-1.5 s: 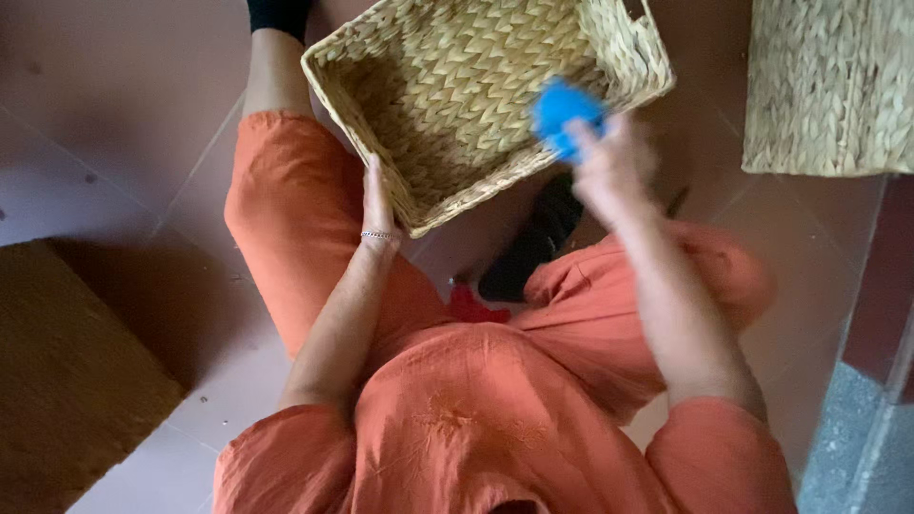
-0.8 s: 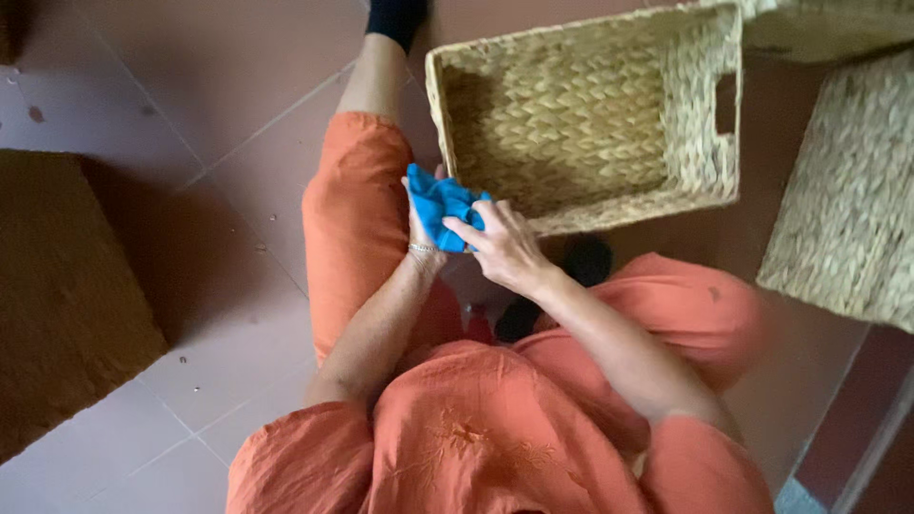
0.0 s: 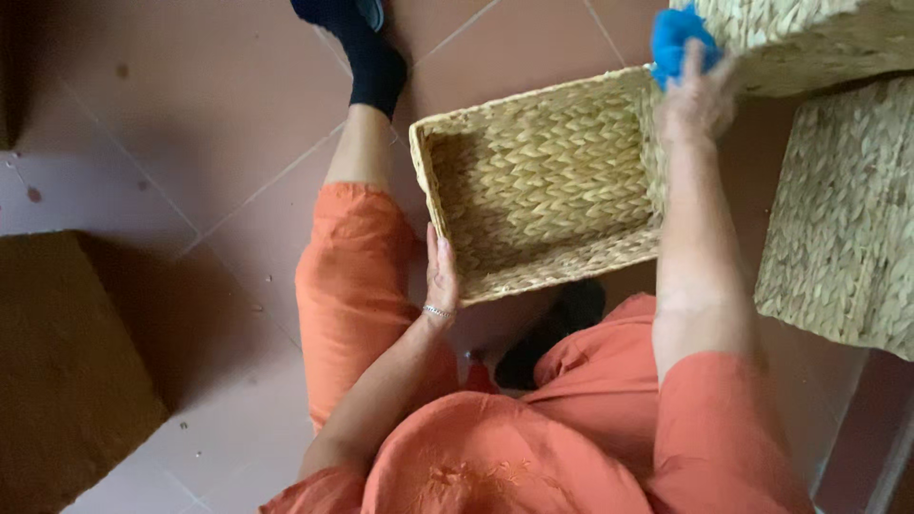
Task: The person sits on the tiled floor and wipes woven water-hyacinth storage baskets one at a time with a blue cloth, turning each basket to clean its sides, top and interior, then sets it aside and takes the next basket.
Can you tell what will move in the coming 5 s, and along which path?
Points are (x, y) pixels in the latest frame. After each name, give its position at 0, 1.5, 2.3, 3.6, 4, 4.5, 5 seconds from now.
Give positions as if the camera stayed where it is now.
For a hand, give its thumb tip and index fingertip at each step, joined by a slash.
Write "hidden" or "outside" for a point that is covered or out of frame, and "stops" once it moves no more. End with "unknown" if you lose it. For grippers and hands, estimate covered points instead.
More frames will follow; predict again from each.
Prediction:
blue cloth: (681, 43) (686, 222) (676, 222) (576, 247) (571, 246) (574, 240) (632, 245)
woven water-hyacinth basket: (543, 183) (533, 170) (540, 176) (541, 198) (542, 204) (547, 174) (555, 144)
left hand: (445, 240)/(432, 222) (422, 229)/(421, 209) (419, 221)/(432, 207) (469, 275)/(462, 261) (482, 288)/(486, 277) (485, 276)/(485, 270) (497, 261)/(485, 255)
right hand: (664, 51)/(707, 24) (647, 252)/(677, 233) (648, 249)/(670, 228) (568, 283)/(567, 254) (561, 282)/(561, 252) (563, 275)/(563, 244) (629, 245)/(645, 211)

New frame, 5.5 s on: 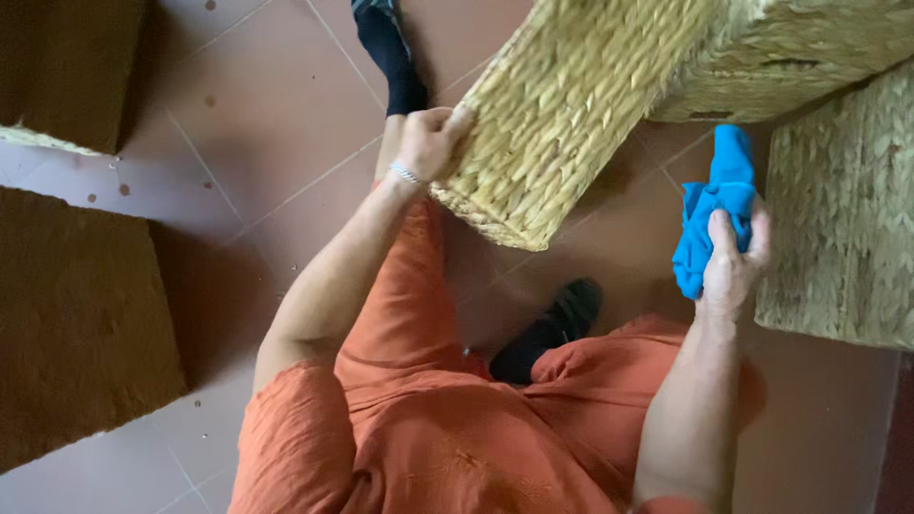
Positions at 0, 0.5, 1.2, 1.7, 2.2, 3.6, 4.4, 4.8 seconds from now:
blue cloth: (717, 211) (675, 180) (622, 177) (581, 178) (574, 176) outside (884, 423) (829, 404)
woven water-hyacinth basket: (571, 107) (334, 102) (282, 214) (238, 242) (218, 264) (222, 242) stops
woven water-hyacinth basket: (843, 221) (843, 221) (843, 221) (843, 221) (843, 221) (843, 221) (843, 221) (857, 293)
left hand: (470, 109)/(465, 141) (216, 126)/(245, 146) (219, 312)/(240, 308) (274, 253)/(225, 242) (313, 284)/(270, 243) (416, 203)/(418, 195) (432, 220)/(440, 216) (404, 219)/(413, 210)
right hand: (717, 211)/(739, 187) (675, 181)/(694, 149) (620, 175)/(627, 149) (577, 178)/(584, 152) (567, 179)/(572, 150) outside outside (873, 419)/(887, 387)

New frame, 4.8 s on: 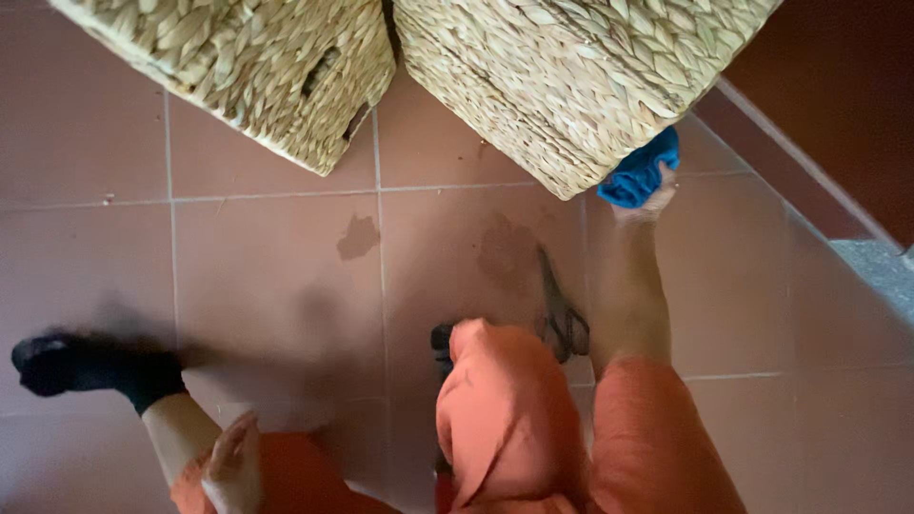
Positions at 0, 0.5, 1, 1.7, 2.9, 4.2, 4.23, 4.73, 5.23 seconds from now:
blue cloth: (641, 168) (619, 183) (604, 203) (553, 258) (589, 135) (184, 485) (197, 469) (332, 132) (261, 116)
woven water-hyacinth basket: (571, 71) (576, 61) (556, 88) (462, 114) (438, 98) (337, 203) (336, 204) (321, 224) (324, 226)
left hand: (251, 433)/(250, 418) (267, 417)/(263, 406) (259, 421)/(256, 409) (330, 349)/(335, 338) (338, 257)/(366, 230) (356, 370)/(301, 366) (356, 372)/(296, 366) (351, 398)/(226, 411) (345, 408)/(221, 424)
right hand: (669, 149)/(654, 113) (629, 151)/(612, 132) (614, 201)/(611, 170) (571, 241)/(549, 228) (586, 90)/(562, 108) (266, 474)/(186, 474) (266, 465)/(192, 466) (346, 199)/(330, 141) (282, 145)/(298, 121)

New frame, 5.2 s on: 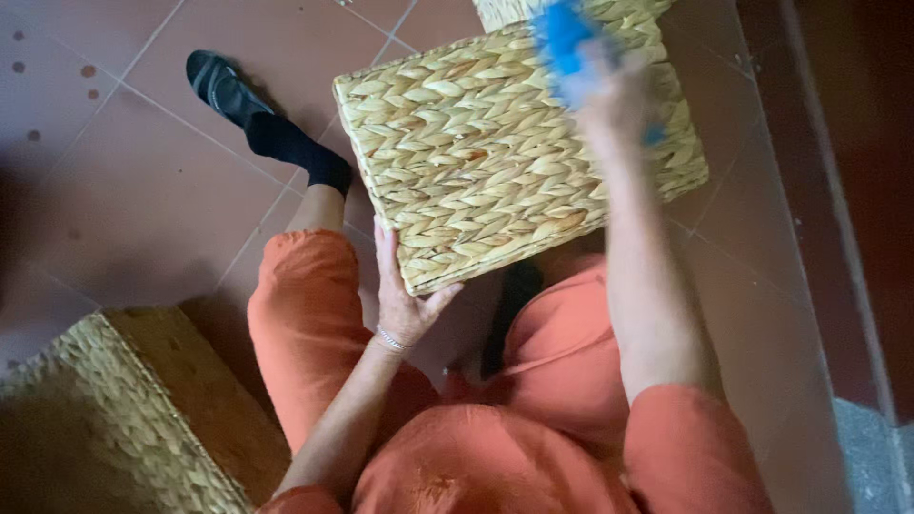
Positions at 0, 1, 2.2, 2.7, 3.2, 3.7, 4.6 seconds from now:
blue cloth: (568, 43) (640, 24) (402, 264) (628, 160) (551, 179) (409, 282) (693, 166)
woven water-hyacinth basket: (517, 150) (517, 142) (502, 155) (495, 174) (489, 174) (493, 164) (499, 159)
left hand: (460, 285)/(386, 228) (462, 285)/(384, 227) (443, 290)/(355, 229) (443, 285)/(350, 231) (434, 290)/(348, 239) (428, 283)/(343, 235) (416, 285)/(390, 245)
right hand: (566, 71)/(583, 64) (602, 47)/(634, 31) (424, 296)/(422, 264) (594, 198)/(627, 167) (547, 219)/(568, 194) (425, 309)/(414, 296) (719, 166)/(689, 140)

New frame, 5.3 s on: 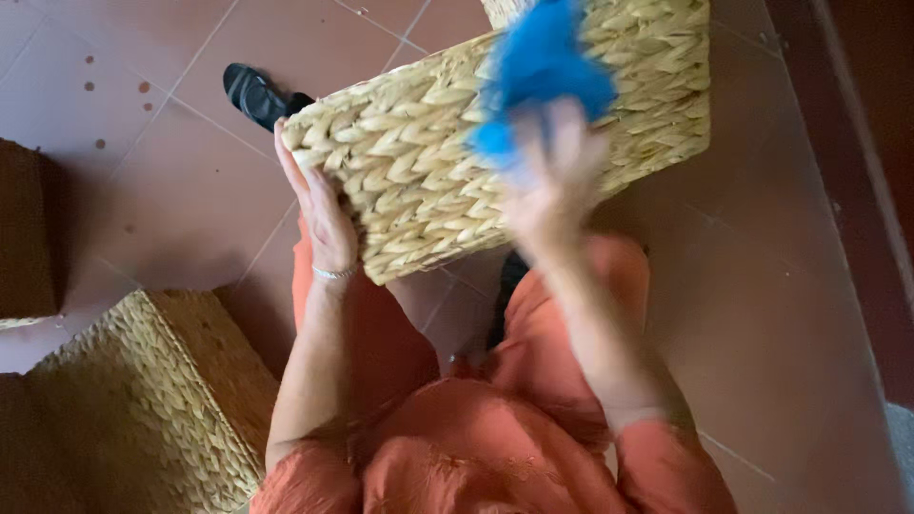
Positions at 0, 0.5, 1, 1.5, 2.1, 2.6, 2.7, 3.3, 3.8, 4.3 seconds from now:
blue cloth: (543, 79) (700, 0) (364, 134) outside outside (351, 165) (363, 137) (474, 94) (683, 81) (363, 203)
woven water-hyacinth basket: (507, 131) (498, 108) (512, 98) (501, 97) (503, 104) (523, 93) (528, 88) (504, 117) (464, 132) (498, 122)
left hand: (307, 166)/(275, 125) (322, 126)/(288, 87) (312, 120)/(288, 80) (325, 93)/(318, 57) (308, 84)/(310, 73) (308, 105)/(315, 81) (326, 106)/(313, 72) (300, 95)/(304, 79) (289, 92)/(280, 72) (263, 101)/(282, 84)
right hand: (497, 142)/(509, 119) (652, 40)/outside (364, 202)/(350, 165) (604, 49)/(628, 7) (682, 23)/outside (347, 226)/(326, 194) (376, 194)/(361, 168) (459, 164)/(450, 135) (649, 100)/(672, 61) (381, 256)/(352, 235)

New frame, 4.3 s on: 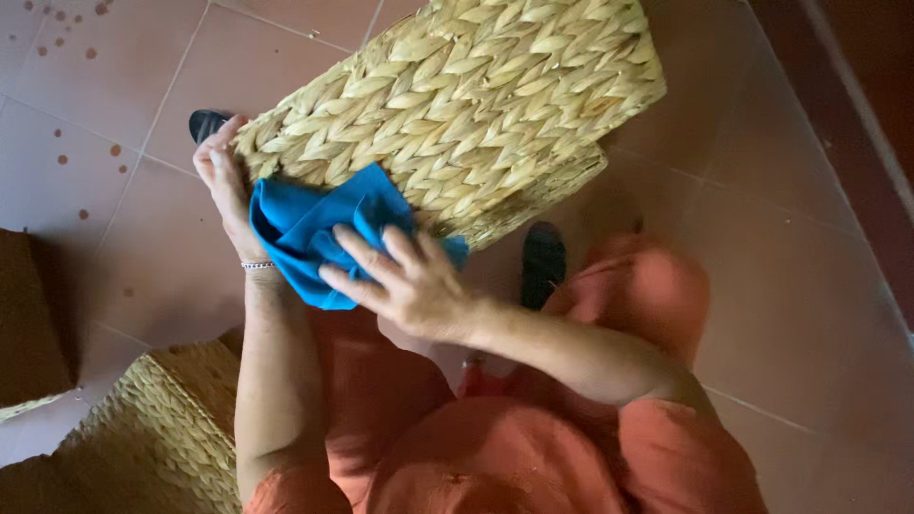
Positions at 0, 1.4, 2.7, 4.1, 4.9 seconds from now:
blue cloth: (331, 231) (522, 16) (435, 118) (660, 30) (726, 14)
woven water-hyacinth basket: (457, 121) (460, 105) (465, 114) (496, 125) (468, 105)
left hand: (213, 148)/(230, 126) (234, 150)/(267, 119) (256, 165)/(266, 126) (331, 123)/(401, 106) (334, 183)/(320, 147)
right hand: (360, 280)/(326, 266) (499, 79)/(507, 33) (448, 169)/(424, 148) (594, 167)/(685, 43) (674, 113)/(735, 16)

